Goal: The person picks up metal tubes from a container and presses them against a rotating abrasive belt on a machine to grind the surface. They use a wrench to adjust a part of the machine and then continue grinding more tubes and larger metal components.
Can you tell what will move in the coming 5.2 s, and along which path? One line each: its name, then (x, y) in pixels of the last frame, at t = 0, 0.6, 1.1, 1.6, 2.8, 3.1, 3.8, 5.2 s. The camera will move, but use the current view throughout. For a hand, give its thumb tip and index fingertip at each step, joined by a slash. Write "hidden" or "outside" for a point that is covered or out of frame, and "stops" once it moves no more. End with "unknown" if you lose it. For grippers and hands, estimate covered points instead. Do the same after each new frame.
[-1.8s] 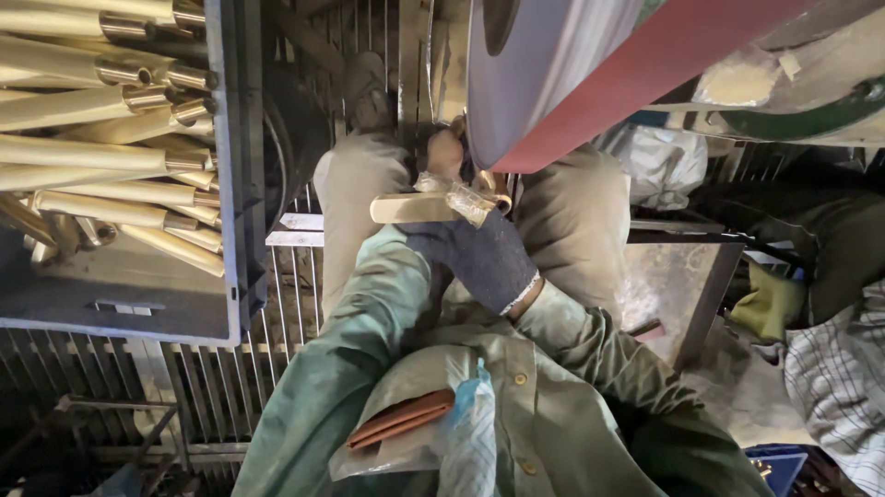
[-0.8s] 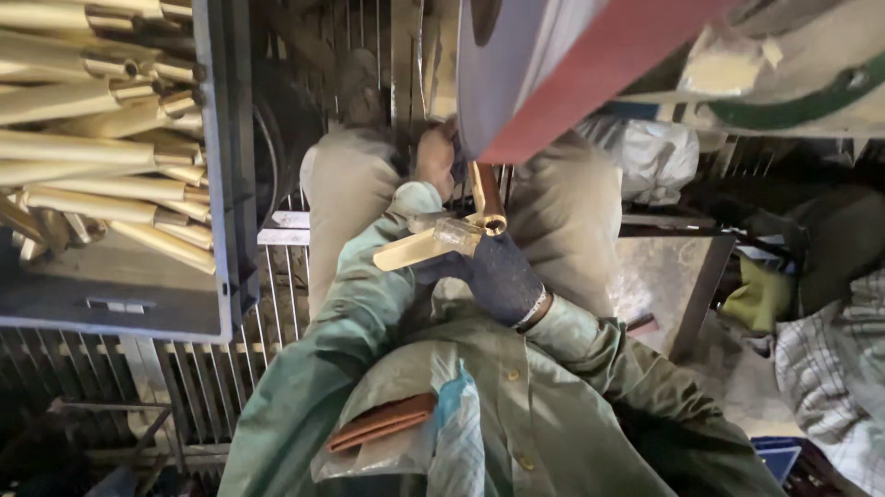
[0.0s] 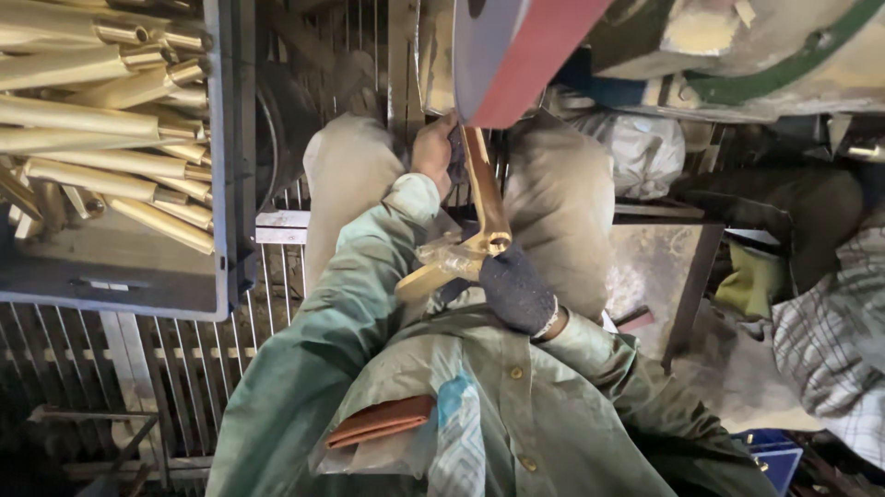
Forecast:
brass tube with angled end: (483, 186) (483, 179) (482, 185) (481, 180) (477, 185) (500, 204) (566, 206) (557, 175)
small dark cloth pad: (456, 157) hidden hidden hidden hidden (457, 178) (435, 191) (434, 174)
left hand: (451, 116)/(467, 113) (451, 120)/(470, 124) (450, 119)/(468, 119) (448, 118)/(466, 125) (452, 122)/(468, 124) (431, 129)/(458, 135) (427, 145)/(455, 157) (420, 131)/(428, 136)
right hand: (472, 270)/(458, 266) (460, 243)/(438, 236) (466, 260)/(451, 259) (469, 233)/(448, 231) (474, 262)/(466, 256) (503, 308)/(509, 303) (643, 248)/(651, 221) (635, 219)/(619, 201)

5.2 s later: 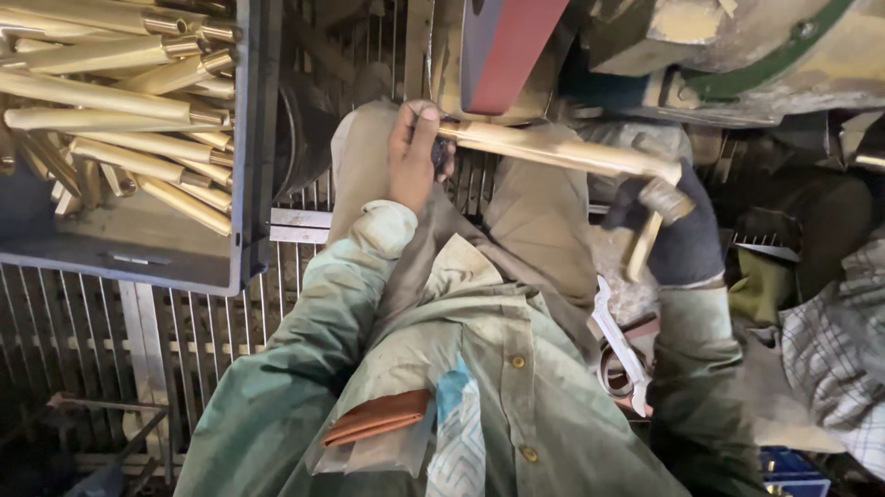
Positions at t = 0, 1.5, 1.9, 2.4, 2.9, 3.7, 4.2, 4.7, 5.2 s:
brass tube with angled end: (560, 152) (624, 248) (641, 209) (602, 213) (600, 206) (737, 229) (669, 263) (681, 247) (666, 272)
small dark cloth pad: (442, 155) hidden (546, 215) (562, 251) (560, 233) (459, 186) (463, 188) (470, 190) (277, 157)
left hand: (430, 112)/(438, 119) (623, 131)/(626, 88) (572, 238)/(574, 191) (600, 302)/(596, 229) (587, 263)/(586, 211) (476, 188)/(478, 176) (482, 195)/(484, 179) (489, 202)/(487, 174) (300, 141)/(287, 129)
right hand: (636, 193)/(622, 179) (576, 336)/(574, 303) (577, 312)/(581, 273) (543, 308)/(563, 269) (548, 309)/(564, 271) (718, 289)/(675, 271) (616, 285)/(627, 293) (624, 286)/(653, 278) (610, 224)/(624, 212)

